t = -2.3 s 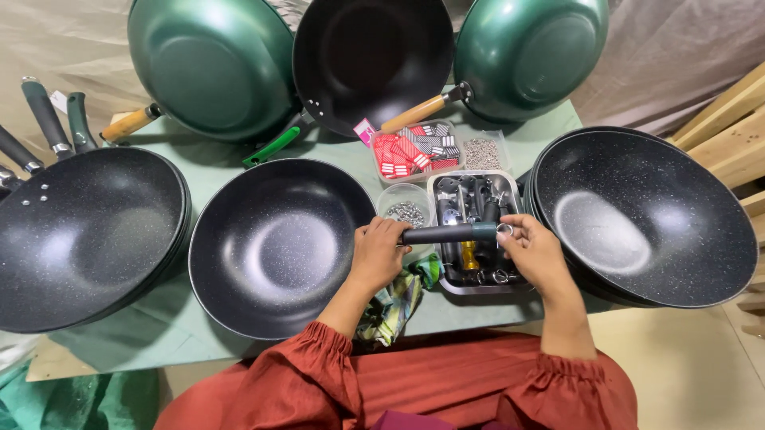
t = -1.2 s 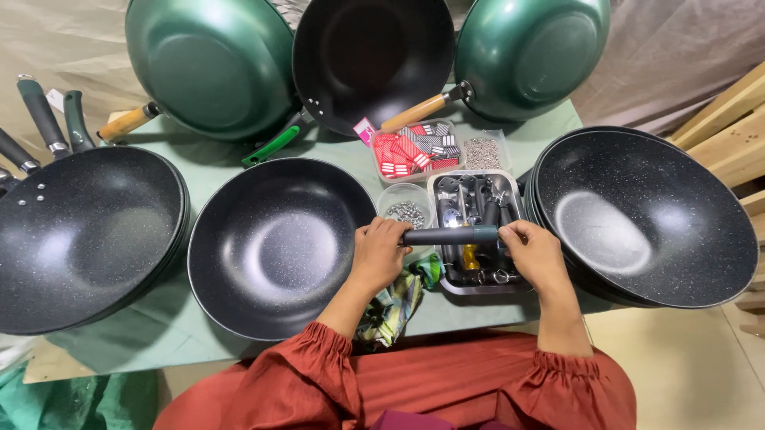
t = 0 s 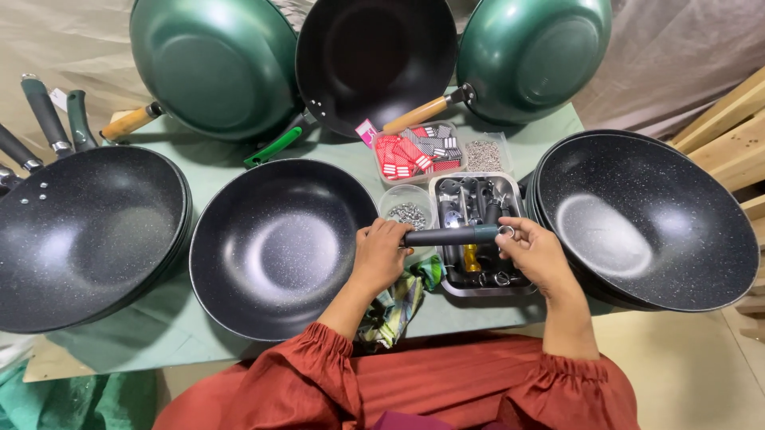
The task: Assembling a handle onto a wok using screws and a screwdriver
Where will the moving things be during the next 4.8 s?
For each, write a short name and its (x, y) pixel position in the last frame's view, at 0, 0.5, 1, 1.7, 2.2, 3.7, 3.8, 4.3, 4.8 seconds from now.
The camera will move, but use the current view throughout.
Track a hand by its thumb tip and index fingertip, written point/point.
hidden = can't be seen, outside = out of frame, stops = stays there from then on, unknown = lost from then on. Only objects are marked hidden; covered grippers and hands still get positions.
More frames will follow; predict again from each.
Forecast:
right hand: (500, 242)/(501, 222) (504, 231)/(497, 225) (505, 236)/(498, 234) (504, 241)/(499, 231) (503, 234)/(501, 226) (504, 242)/(497, 230) (503, 240)/(497, 230) (503, 233)/(498, 241) (501, 230)/(500, 249)

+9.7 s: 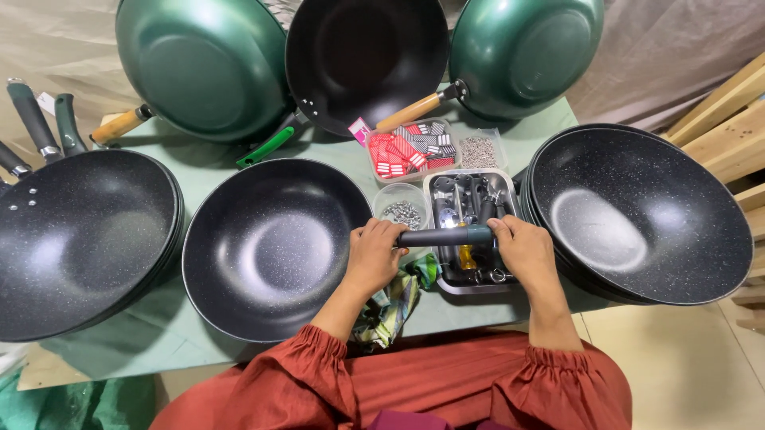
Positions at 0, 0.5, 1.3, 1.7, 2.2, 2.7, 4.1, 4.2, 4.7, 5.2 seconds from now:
small metal bead chain: hidden hidden hidden hidden hidden hidden (464, 120) (448, 121) hidden hidden
left hand: (407, 253)/(406, 231) (406, 254)/(405, 233) (407, 253)/(405, 231) (406, 246)/(403, 226) (440, 170)/(443, 161) (470, 174)/(464, 165) (436, 145)/(438, 138) (410, 145)/(411, 137) (394, 153)/(391, 150) (397, 147)/(399, 144)
right hand: (493, 219)/(498, 239) (493, 222)/(491, 244) (497, 225)/(490, 236) (491, 201)/(493, 196) (475, 144)/(477, 142) (477, 155)/(477, 159) (468, 117)/(463, 111) (452, 119)/(446, 112) (421, 158)/(415, 156) (425, 145)/(416, 142)

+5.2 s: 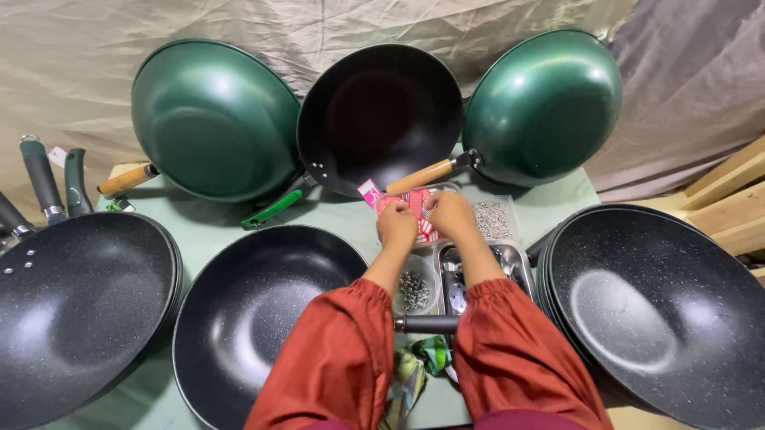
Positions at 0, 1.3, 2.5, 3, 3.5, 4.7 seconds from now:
red and white tag: hidden (371, 378) (375, 387) (376, 394) (372, 386) (387, 390)
small metal bead chain: hidden (385, 364) (411, 360) (384, 372) (400, 357) (385, 359)
left hand: (406, 211)/(408, 207) (365, 380)/(376, 366) (373, 376)/(376, 380) (377, 380)/(381, 382) (372, 374)/(375, 376) (378, 371)/(390, 377)
right hand: (435, 211)/(426, 208) (398, 372)/(385, 365) (413, 344)/(399, 357) (383, 385)/(379, 366) (418, 335)/(397, 343) (386, 370)/(383, 356)

